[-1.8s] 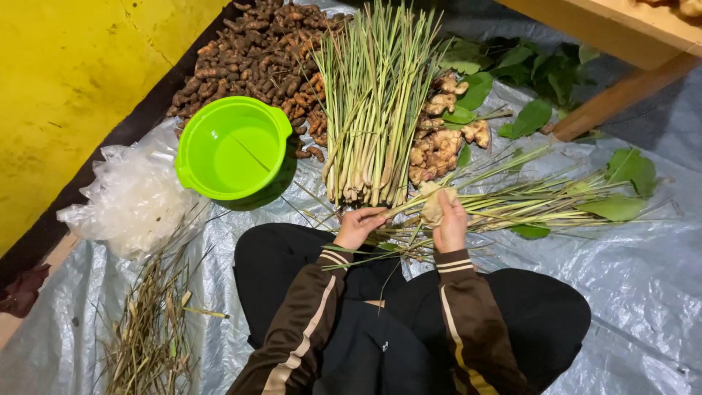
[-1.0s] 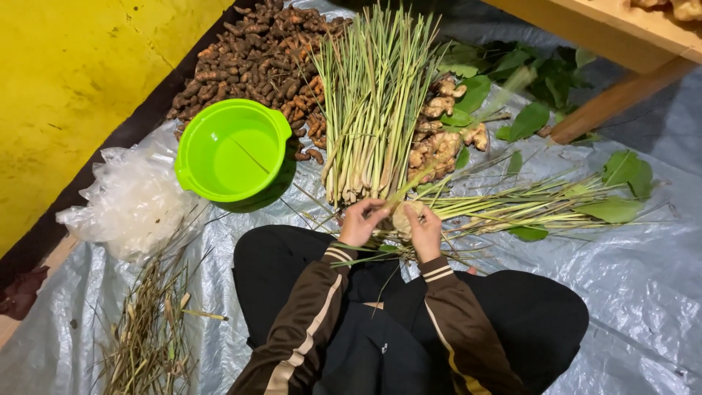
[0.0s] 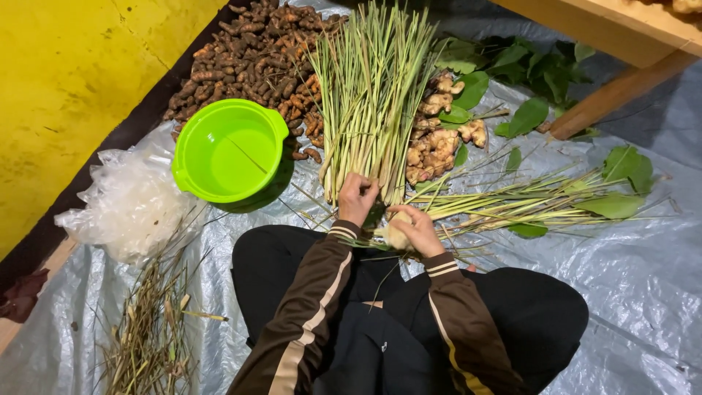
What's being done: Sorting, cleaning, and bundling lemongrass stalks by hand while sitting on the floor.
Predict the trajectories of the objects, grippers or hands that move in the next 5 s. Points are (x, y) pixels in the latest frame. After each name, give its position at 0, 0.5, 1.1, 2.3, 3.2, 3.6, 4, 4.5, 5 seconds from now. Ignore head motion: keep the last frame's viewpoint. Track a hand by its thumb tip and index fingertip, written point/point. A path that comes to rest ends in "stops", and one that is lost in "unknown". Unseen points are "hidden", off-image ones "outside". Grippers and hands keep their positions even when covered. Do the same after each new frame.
beige wiping cloth: (398, 232) (388, 247) (435, 198) (396, 229) (408, 223) (404, 206) (428, 201) (480, 191) (499, 192)
lemongrass stalk: hidden (414, 140) (437, 156) (440, 150) stops
left hand: (374, 180)/(366, 186) (371, 180)/(365, 189) (400, 227)/(406, 211) (393, 204)/(393, 200) (393, 209)/(388, 202) (393, 217)/(392, 213) (397, 225)/(398, 222) (373, 224)/(377, 223) (340, 178)/(343, 178)
right hand: (391, 221)/(390, 207) (379, 229)/(381, 232) (452, 167)/(439, 172) (398, 207)/(394, 207) (415, 202)/(410, 199) (395, 211)/(398, 202) (424, 199)/(425, 194) (477, 182)/(474, 185) (501, 181)/(494, 189)

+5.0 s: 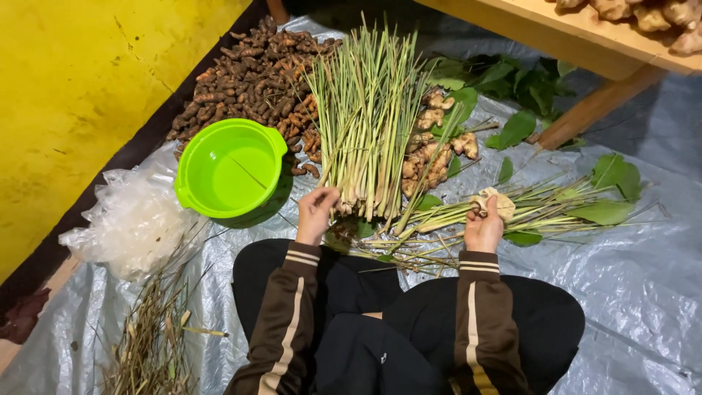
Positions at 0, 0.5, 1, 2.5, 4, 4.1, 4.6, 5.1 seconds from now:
beige wiping cloth: (494, 204) (462, 201) (456, 198) (404, 227) (396, 227) (395, 227) (394, 228) (418, 224)
lemongrass stalk: (433, 162) (433, 162) (433, 162) (436, 171) (443, 173) (443, 172) (415, 149) (449, 182)
left hand: (339, 192)/(341, 191) (366, 178)/(360, 181) (387, 195)/(385, 196) (392, 241)/(391, 233) (381, 230)/(383, 231) (382, 230)/(384, 231) (382, 229)/(388, 232) (389, 238)/(392, 248)
right hand: (495, 193)/(488, 201) (456, 196)/(456, 198) (446, 198)/(462, 190) (403, 218)/(406, 214) (391, 222)/(389, 223) (392, 222)/(391, 225) (391, 223)/(390, 223) (412, 212)/(414, 210)

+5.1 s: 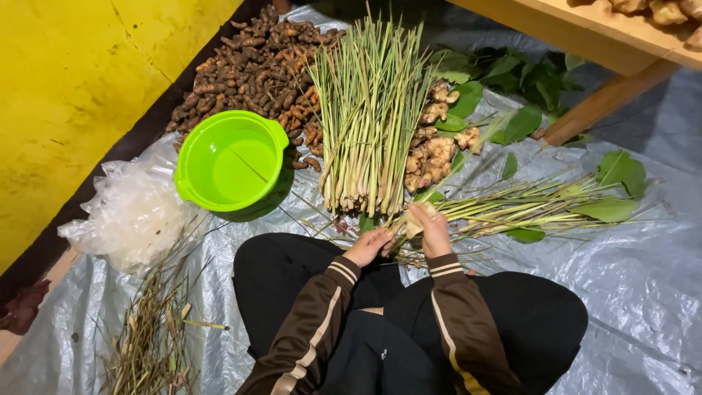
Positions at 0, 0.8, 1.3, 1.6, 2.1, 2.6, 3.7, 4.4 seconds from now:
beige wiping cloth: (419, 218) (420, 220) (430, 212) (433, 211) (448, 206) (460, 200) (463, 215) (449, 227)
lemongrass stalk: (450, 176) (444, 175) (405, 106) (376, 75) (367, 116) hidden hidden hidden
lemongrass stalk: hidden hidden hidden hidden hidden (474, 204) (469, 202) (468, 176)
left hand: (390, 232)/(392, 243) (395, 240)/(395, 230) (373, 161)/(373, 149) (365, 149)/(359, 124) (368, 164)/(357, 161) (379, 168)/(378, 166) (406, 235)/(409, 249) (409, 227)/(409, 237)
right hand: (413, 207)/(414, 205) (421, 204)/(420, 201) (435, 199)/(431, 193) (438, 197)/(435, 192) (453, 194)/(452, 187) (452, 202)/(466, 190) (478, 205)/(481, 206) (475, 222)/(464, 218)

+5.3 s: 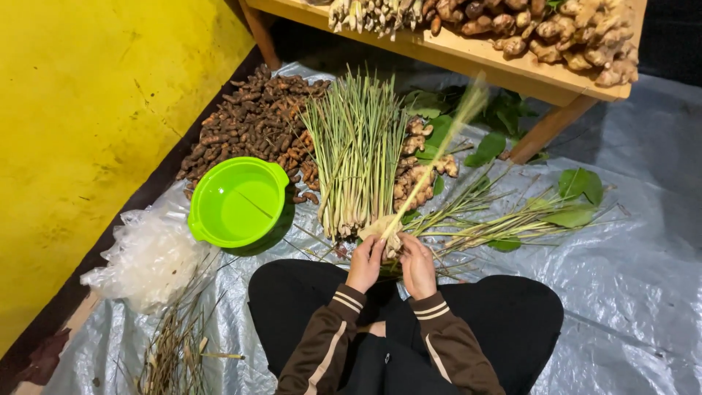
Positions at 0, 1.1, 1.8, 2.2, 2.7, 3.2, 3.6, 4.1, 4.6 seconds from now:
beige wiping cloth: (382, 233) (438, 191) (378, 234) (380, 265) (377, 255) (380, 254) (414, 239) (438, 235) (452, 241)
lemongrass stalk: (431, 167) (460, 188) (428, 182) (411, 173) (354, 168) (356, 168) (355, 144) (349, 150) hidden
left hand: (382, 241)/(388, 249) (383, 244)/(387, 252) (380, 244)/(383, 252) (387, 242)/(380, 233) (372, 232)/(371, 229) (373, 229)/(371, 229) (362, 201)/(356, 200) (354, 192)/(345, 185) (401, 267)/(392, 261)
right hand: (405, 238)/(399, 231) (453, 186)/(452, 187) (386, 236)/(385, 238) (373, 258)/(378, 255) (374, 256)/(381, 251) (382, 247)/(383, 249) (421, 231)/(420, 233) (449, 229)/(447, 224) (469, 234)/(464, 232)

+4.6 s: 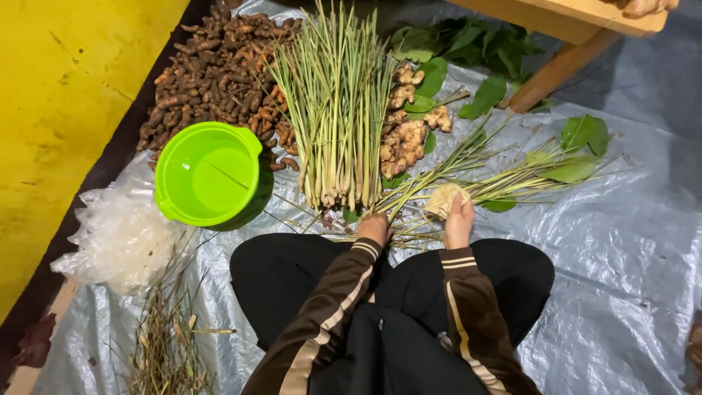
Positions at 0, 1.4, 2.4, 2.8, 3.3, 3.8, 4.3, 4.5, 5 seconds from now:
beige wiping cloth: (444, 201) (414, 209) (441, 176) (445, 170) (401, 194) (384, 202) (381, 205) (377, 210) (375, 218)
lemongrass stalk: (433, 179) (445, 178) (438, 177) (436, 169) (430, 164) (428, 150) (417, 128) (371, 126) (334, 146)
left hand: (392, 228)/(383, 222) (397, 223)/(398, 216) (385, 221)/(389, 229) (377, 223)/(381, 229) (379, 218)/(384, 220) (377, 215)/(379, 212) (366, 210)/(368, 200) (383, 196)/(373, 191) (367, 191)/(364, 191)
right hand: (462, 193)/(457, 191) (414, 199)/(430, 199) (443, 168)/(447, 165) (469, 163)/(457, 160) (408, 191)/(411, 189) (386, 200)/(387, 191) (384, 202)/(386, 198) (379, 216)/(378, 210) (374, 212)/(376, 204)

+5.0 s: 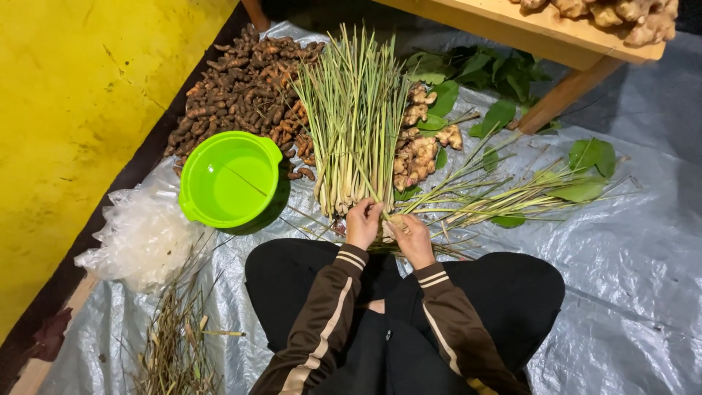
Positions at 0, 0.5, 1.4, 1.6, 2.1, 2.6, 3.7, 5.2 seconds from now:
beige wiping cloth: (389, 230) (393, 230) (391, 236) (391, 234) (447, 214) (453, 215) (447, 218) (408, 236)
lemongrass stalk: (353, 159) (345, 161) (384, 148) (379, 148) (356, 115) hidden hidden hidden
left hand: (383, 204)/(379, 204) (385, 206)/(385, 206) (387, 211)/(388, 204) (385, 207)/(382, 200) (360, 172)/(350, 164) (386, 195)/(385, 191) (415, 227)/(412, 230) (398, 239)/(398, 236)
right hand: (388, 225)/(391, 217) (396, 221)/(396, 219) (393, 224)/(389, 219) (394, 220)/(392, 217) (459, 208)/(456, 203) (466, 209)/(463, 205) (469, 206)/(458, 208) (406, 225)/(404, 221)

